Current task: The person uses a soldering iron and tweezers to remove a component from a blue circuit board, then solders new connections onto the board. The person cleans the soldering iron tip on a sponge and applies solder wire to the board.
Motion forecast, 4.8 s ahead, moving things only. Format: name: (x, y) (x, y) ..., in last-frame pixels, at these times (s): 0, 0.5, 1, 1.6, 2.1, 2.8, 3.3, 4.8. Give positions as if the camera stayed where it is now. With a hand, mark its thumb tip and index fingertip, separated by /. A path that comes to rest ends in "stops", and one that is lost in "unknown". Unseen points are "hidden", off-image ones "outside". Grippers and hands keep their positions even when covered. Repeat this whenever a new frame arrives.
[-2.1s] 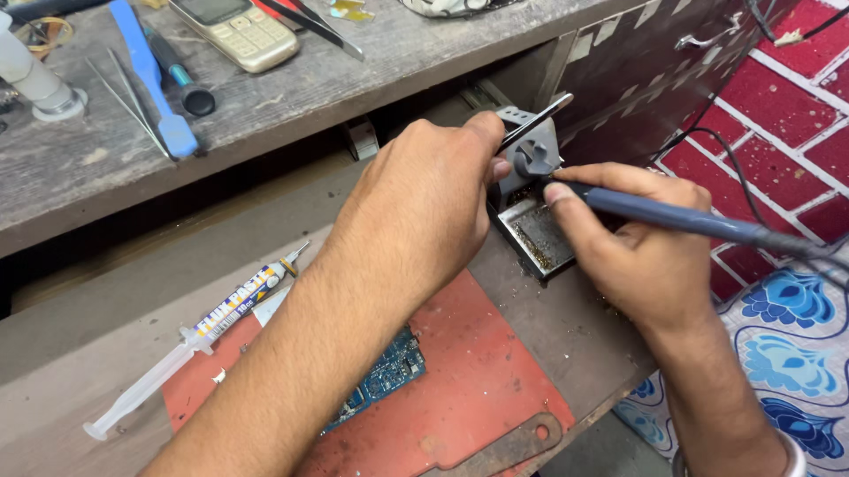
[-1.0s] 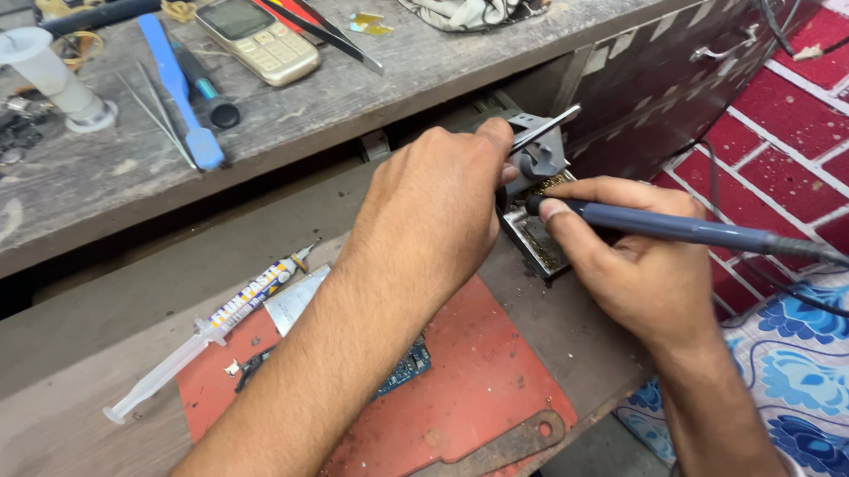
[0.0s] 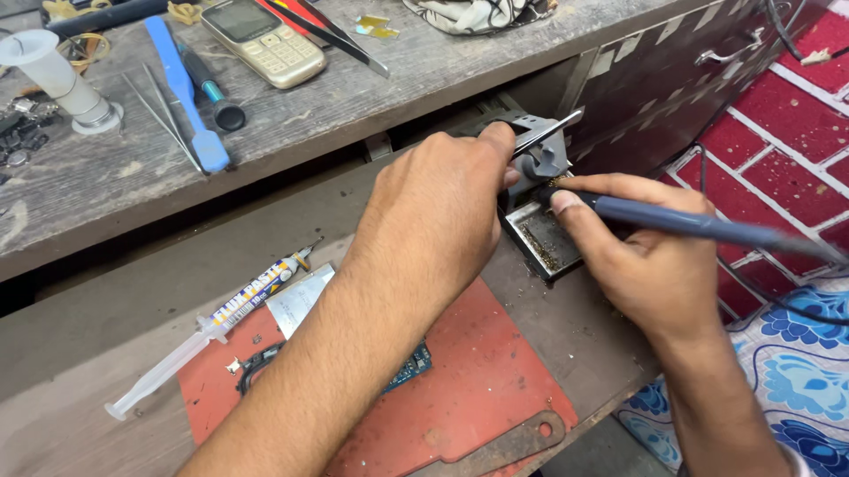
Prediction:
blue-handled soldering iron: (642, 215) (687, 239) (683, 247) (612, 284) (553, 280) (542, 281) (534, 277) (537, 276)
black tweezers: (531, 140) (514, 130) (457, 140) (287, 298) (297, 307) stops
left hand: (498, 175)/(489, 160) (484, 161)/(474, 153) (459, 172)/(456, 168) (316, 313)/(312, 292) (328, 318)/(314, 310) stops
right hand: (557, 193)/(556, 177) (627, 210)/(613, 193) (654, 234)/(617, 222) (518, 279)/(503, 262) (458, 303)/(455, 285) (448, 306)/(447, 285) (442, 301)/(442, 280) (448, 296)/(446, 281)

